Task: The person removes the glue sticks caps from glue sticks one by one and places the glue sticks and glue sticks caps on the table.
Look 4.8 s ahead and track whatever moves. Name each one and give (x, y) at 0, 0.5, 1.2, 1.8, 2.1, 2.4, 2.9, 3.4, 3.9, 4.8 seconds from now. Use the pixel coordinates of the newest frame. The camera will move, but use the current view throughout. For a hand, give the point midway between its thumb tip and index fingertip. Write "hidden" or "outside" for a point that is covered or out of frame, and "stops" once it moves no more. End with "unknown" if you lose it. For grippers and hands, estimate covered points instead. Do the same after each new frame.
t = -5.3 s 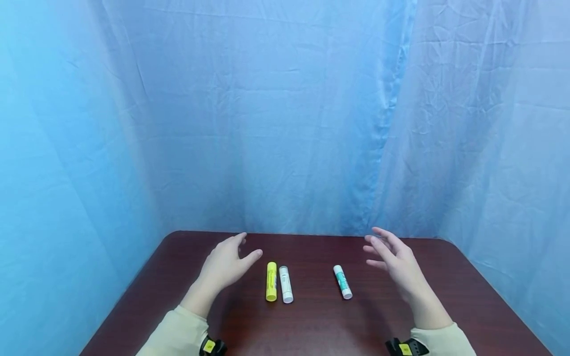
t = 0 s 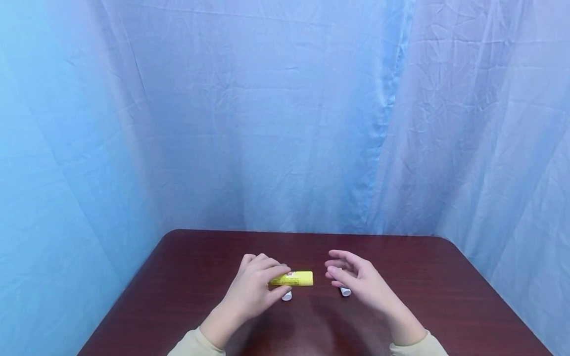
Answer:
yellow glue stick: (288, 280) (292, 282) (296, 288) (297, 290) (298, 295) (299, 298) (299, 294) (298, 294) (301, 293) (302, 291)
yellow glue stick cap: (307, 279) (312, 281) (317, 289) (317, 290) (317, 296) (318, 299) (317, 294) stops
left hand: (292, 279) (296, 282) (301, 288) (303, 289) (303, 295) stops
right hand: (330, 261) (317, 276) (311, 294) (311, 297) (313, 305) (314, 309) (316, 304) stops

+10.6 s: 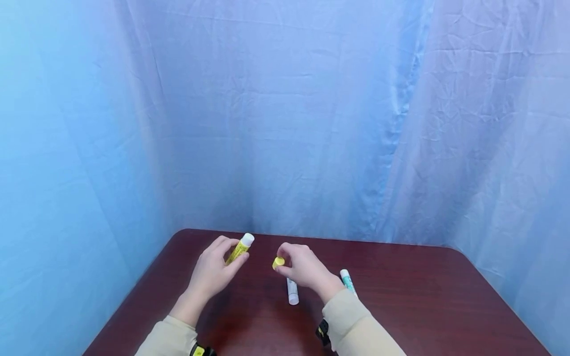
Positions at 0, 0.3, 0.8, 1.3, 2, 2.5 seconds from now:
yellow glue stick cap: (279, 263) (276, 265) (274, 272) (271, 280) stops
right hand: (279, 264) (276, 265) (274, 273) (273, 279) (273, 284) (278, 267)

